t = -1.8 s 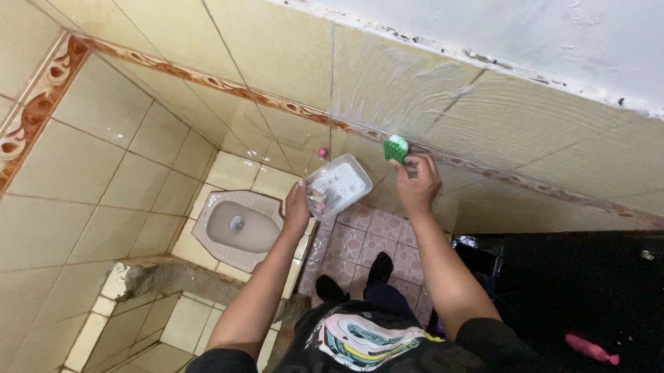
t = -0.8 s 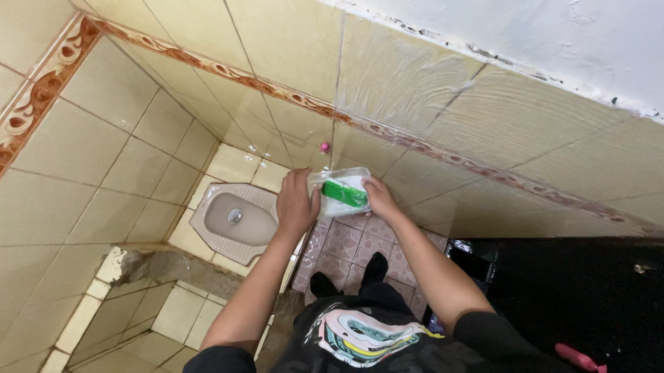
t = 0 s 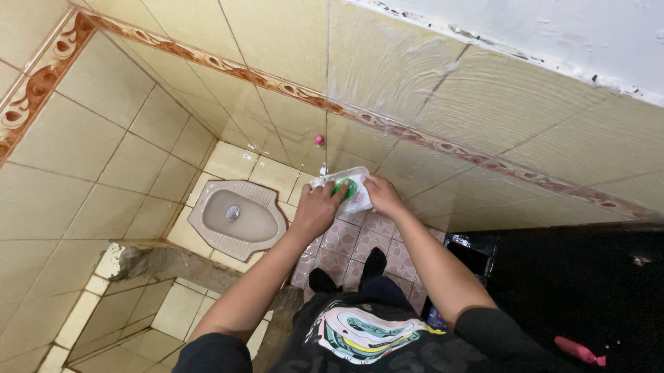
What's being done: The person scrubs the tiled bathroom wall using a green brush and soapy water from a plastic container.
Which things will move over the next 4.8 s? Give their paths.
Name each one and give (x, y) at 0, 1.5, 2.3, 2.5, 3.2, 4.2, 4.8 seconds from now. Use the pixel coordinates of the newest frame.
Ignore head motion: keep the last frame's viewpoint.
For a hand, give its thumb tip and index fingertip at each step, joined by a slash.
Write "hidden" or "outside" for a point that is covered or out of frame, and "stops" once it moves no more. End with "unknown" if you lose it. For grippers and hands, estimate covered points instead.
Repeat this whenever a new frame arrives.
green scrub brush: (345, 190) (332, 113) (376, 118) (350, 106) (386, 122) (383, 117) (354, 109)
clear plastic container: (343, 192) (393, 182) (396, 181) (393, 186) (407, 194) (404, 199) (406, 206)
left hand: (332, 201)/(345, 180) (334, 106)/(306, 107) (381, 113)/(341, 113) (357, 100)/(314, 104) (394, 121)/(352, 119) (385, 109)/(346, 112) (354, 102)/(316, 105)
right hand: (363, 178)/(358, 184) (418, 172)/(415, 176) (413, 170)/(411, 174) (414, 170)/(412, 176) (420, 176)/(422, 181) (422, 180)/(420, 185) (419, 185)/(418, 187)

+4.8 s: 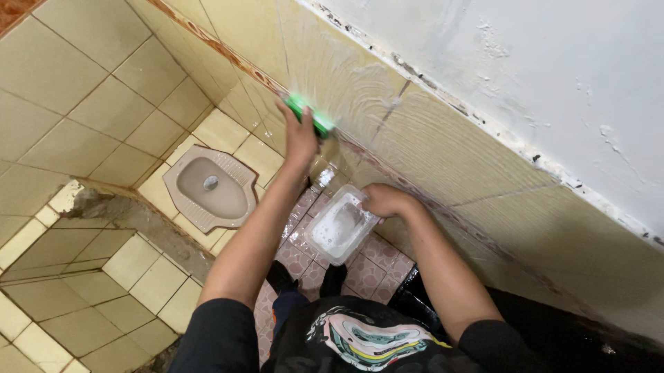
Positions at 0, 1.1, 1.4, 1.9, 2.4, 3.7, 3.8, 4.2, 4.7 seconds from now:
green scrub brush: (309, 115) (320, 128) (360, 154) (360, 154) (325, 140) (295, 123) (303, 138) (309, 148) (302, 149)
clear plastic container: (342, 224) (351, 232) (352, 236) (352, 237) (344, 238) (332, 237) (331, 235) (331, 233) (335, 241)
left hand: (308, 109)/(274, 101) (329, 126)/(294, 116) (366, 158)/(323, 146) (366, 156)/(324, 139) (322, 136)/(312, 134) (291, 122)/(271, 115) (297, 124)/(275, 118) (299, 137)/(301, 138) (295, 142)/(304, 147)
right hand: (361, 207)/(361, 208) (368, 217)/(363, 213) (372, 216)/(365, 214) (367, 217)/(364, 202) (364, 221)/(360, 218) (347, 221)/(346, 217) (347, 220)/(346, 217) (347, 217)/(344, 214) (351, 224)/(349, 215)

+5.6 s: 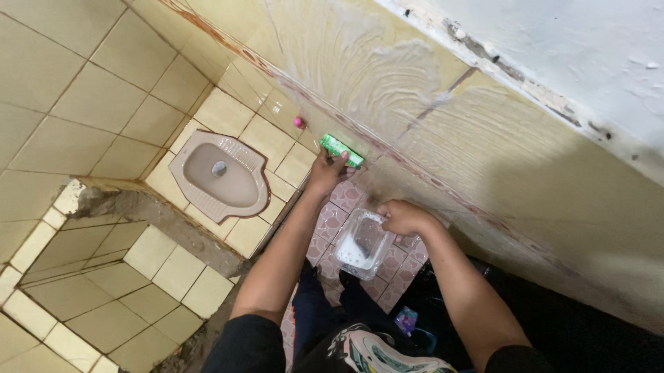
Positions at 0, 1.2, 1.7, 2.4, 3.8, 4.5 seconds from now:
green scrub brush: (341, 150) (356, 159) (353, 149) (340, 158) (318, 141) (317, 134)
clear plastic container: (364, 243) (367, 244) (369, 241) (364, 243) (355, 238) (352, 235)
left hand: (346, 152)/(338, 142) (356, 160)/(357, 160) (350, 153)/(355, 151) (338, 154)/(344, 155) (309, 139)/(314, 133) (315, 133)/(315, 127)
right hand: (380, 229)/(378, 223) (383, 232)/(380, 225) (383, 228)/(379, 217) (380, 230)/(378, 222) (368, 221)/(367, 219) (361, 214)/(361, 216)

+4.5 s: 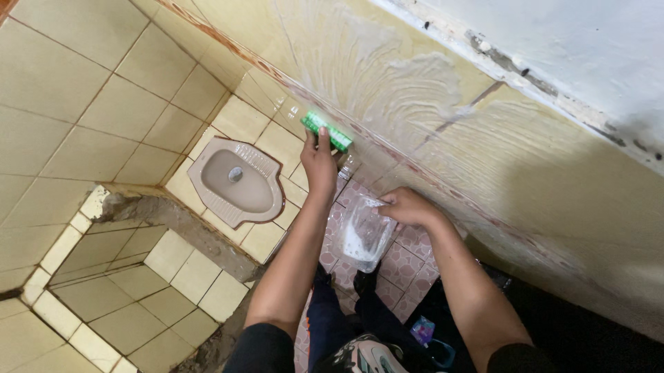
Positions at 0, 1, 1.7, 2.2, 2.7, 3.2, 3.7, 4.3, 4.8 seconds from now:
green scrub brush: (327, 131) (366, 145) (396, 160) (383, 160) (368, 166) (349, 152) (329, 137) (322, 113) (342, 147)
clear plastic container: (366, 232) (376, 238) (388, 241) (386, 242) (383, 241) (381, 241) (376, 241) (373, 243) (381, 246)
left hand: (324, 129)/(324, 123) (372, 155)/(340, 130) (404, 179)/(388, 156) (391, 175)/(377, 155) (376, 177)/(360, 161) (358, 162)/(341, 145) (332, 140)/(330, 138) (313, 108)/(326, 119) (338, 140)/(347, 150)
right hand: (375, 211)/(375, 212) (388, 218)/(383, 212) (403, 221)/(402, 216) (400, 229)/(400, 224) (397, 227)/(397, 223) (395, 226)/(394, 221) (395, 227)/(390, 221) (389, 226)/(385, 222) (399, 231)/(394, 225)

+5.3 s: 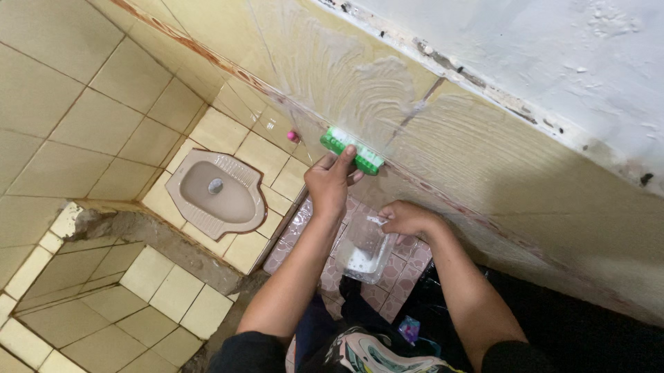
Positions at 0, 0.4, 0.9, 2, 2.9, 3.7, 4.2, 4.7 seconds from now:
green scrub brush: (352, 150) (337, 164) (325, 183) (268, 257) (193, 216) (179, 126) outside outside
clear plastic container: (368, 248) (367, 248) (370, 245) (283, 235) (263, 199) (266, 142) (223, 109) (242, 118)
left hand: (349, 148)/(354, 154) (337, 159)/(340, 164) (329, 180)/(327, 182) (251, 267)/(256, 251) (190, 207)/(190, 187) (161, 125)/(173, 100) (77, 7)/outside outside
right hand: (382, 231)/(379, 227) (383, 234)/(379, 228) (385, 233)/(382, 227) (296, 226)/(294, 233) (288, 185)/(286, 195) (304, 122)/(294, 128) (263, 94)/(254, 85) (289, 104)/(278, 96)

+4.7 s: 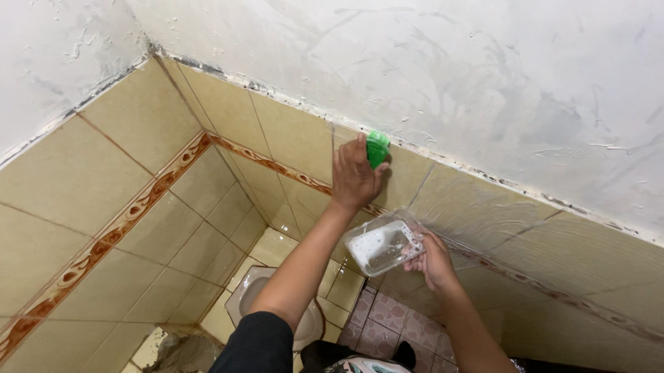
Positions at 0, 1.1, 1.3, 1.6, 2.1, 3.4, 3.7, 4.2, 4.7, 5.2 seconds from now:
green scrub brush: (377, 150) (394, 165) (339, 134) (388, 159) (382, 156) (412, 162) (424, 200) (418, 213) (422, 212) (399, 201)
clear plastic container: (384, 243) (399, 257) (402, 258) (405, 259) (423, 273) (452, 291) (449, 290) (445, 293) (434, 294) (429, 287)
left hand: (382, 159)/(355, 134) (392, 168)/(371, 143) (361, 141)/(324, 125) (399, 176)/(384, 148) (397, 163)/(362, 143) (428, 168)/(396, 149) (437, 208)/(410, 187) (428, 221)/(407, 201) (431, 219)/(411, 201) (411, 209)/(385, 190)
right hand: (423, 234)/(408, 228) (439, 241)/(420, 236) (445, 244)/(426, 238) (444, 241)/(428, 243) (459, 247)/(443, 249) (480, 255)/(462, 261) (474, 253)/(458, 258) (469, 258)/(454, 262) (455, 254)/(442, 263) (453, 252)/(433, 255)

